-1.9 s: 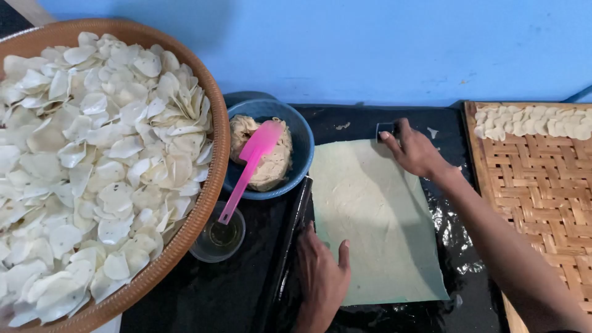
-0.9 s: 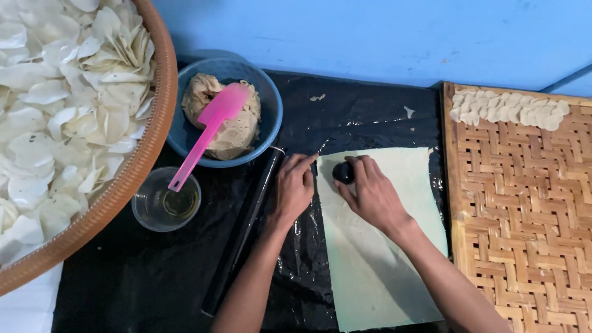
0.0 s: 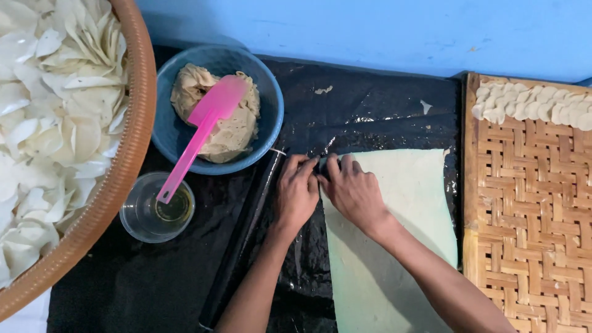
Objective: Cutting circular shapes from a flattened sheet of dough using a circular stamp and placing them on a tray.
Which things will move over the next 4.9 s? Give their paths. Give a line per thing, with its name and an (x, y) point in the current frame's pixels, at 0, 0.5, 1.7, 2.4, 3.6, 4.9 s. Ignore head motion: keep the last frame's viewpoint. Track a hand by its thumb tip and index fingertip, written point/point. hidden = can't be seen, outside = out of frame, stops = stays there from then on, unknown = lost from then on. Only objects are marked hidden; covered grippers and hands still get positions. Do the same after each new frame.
small dark circular cutter: (325, 166) (356, 162) (345, 166) (370, 166) (450, 148) (382, 185)
left hand: (310, 177)/(316, 159) (310, 176)/(318, 158) (309, 178)/(316, 159) (308, 176)/(315, 159) (314, 175)/(316, 166) (310, 168)/(308, 170)
right hand: (319, 176)/(336, 157) (346, 172)/(364, 154) (335, 173)/(355, 160) (364, 176)/(382, 160) (445, 144)/(459, 147) (370, 191)/(394, 174)

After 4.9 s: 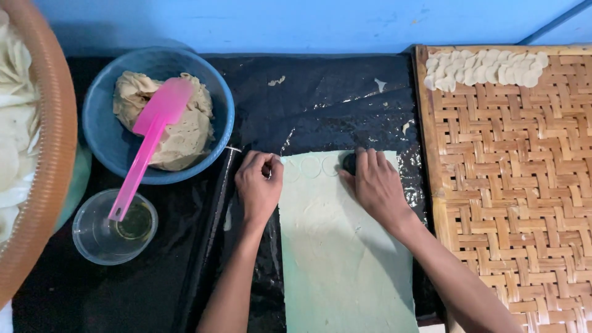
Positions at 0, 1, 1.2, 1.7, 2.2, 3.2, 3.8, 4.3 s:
small dark circular cutter: (351, 164) (382, 162) (382, 170) (371, 165) (367, 163) (389, 164) (416, 155) (410, 168)
right hand: (339, 172)/(361, 151) (373, 167)/(395, 153) (371, 177)/(393, 160) (363, 172)/(382, 155) (361, 169)/(380, 157) (380, 167)/(405, 168) (413, 156)/(420, 156) (424, 162)/(420, 167)

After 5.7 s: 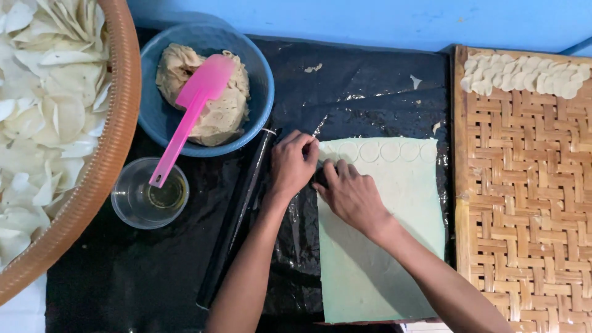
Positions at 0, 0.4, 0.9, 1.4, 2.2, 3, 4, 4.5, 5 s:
small dark circular cutter: (321, 176) (332, 172) (351, 180) (342, 176) (376, 184) (362, 178) (384, 175) (382, 174) (418, 180)
right hand: (314, 185)/(333, 169) (325, 183)/(342, 168) (346, 193)/(362, 169) (332, 183)/(355, 172) (366, 190)/(387, 175) (352, 186)/(374, 172) (372, 177)/(395, 174) (373, 179)/(395, 167) (408, 185)/(431, 171)

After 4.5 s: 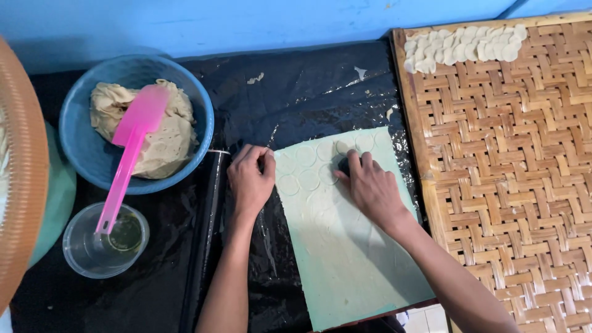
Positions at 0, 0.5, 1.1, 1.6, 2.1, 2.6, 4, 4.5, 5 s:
small dark circular cutter: (343, 166) (377, 164) (363, 163) (402, 164) (387, 163) (392, 159) (289, 199) (286, 198) (318, 192)
right hand: (335, 172)/(354, 157) (368, 172)/(388, 153) (358, 166)/(379, 155) (390, 165)/(411, 155) (378, 167)/(399, 159) (383, 157)/(404, 158) (281, 210)/(295, 186) (279, 212)/(294, 191) (320, 208)/(322, 175)

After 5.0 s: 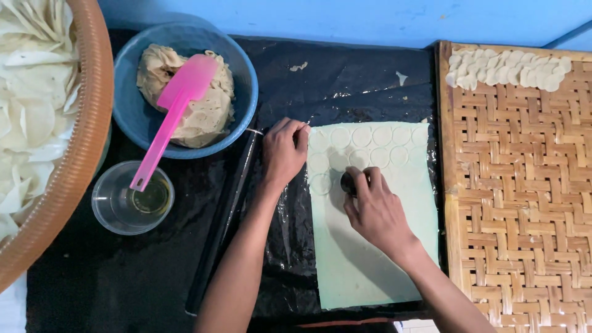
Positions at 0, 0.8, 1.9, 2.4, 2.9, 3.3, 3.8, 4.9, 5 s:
small dark circular cutter: (350, 182) (341, 186) (370, 185) (357, 183) (393, 181) (381, 176) (374, 176) (392, 173) (394, 175)
right hand: (348, 198)/(356, 167) (337, 199)/(349, 170) (364, 194)/(382, 176) (351, 188)/(371, 179) (383, 184)/(401, 173) (372, 185)/(391, 167) (362, 182)/(384, 174) (387, 172)/(412, 175) (382, 180)/(405, 173)

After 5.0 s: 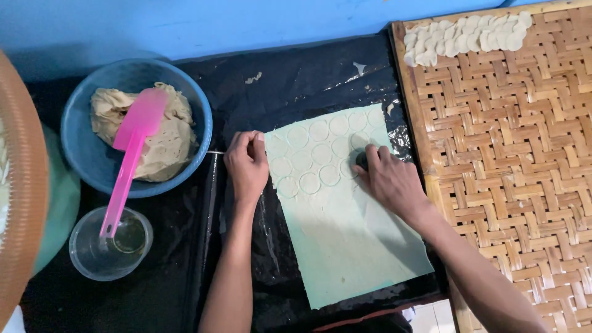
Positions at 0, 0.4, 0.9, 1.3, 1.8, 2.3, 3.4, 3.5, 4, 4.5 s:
small dark circular cutter: (362, 160) (401, 154) (382, 154) (381, 152) (290, 208) (288, 206) (310, 202) (307, 200) (331, 194) (322, 191)
right hand: (351, 167)/(372, 156) (391, 158)/(412, 148) (371, 159)/(396, 155) (369, 157)/(392, 152) (285, 223)/(295, 196) (281, 218)/(297, 197) (302, 215)/(319, 196) (302, 211)/(321, 193) (326, 207)/(339, 184) (315, 198)/(337, 187)

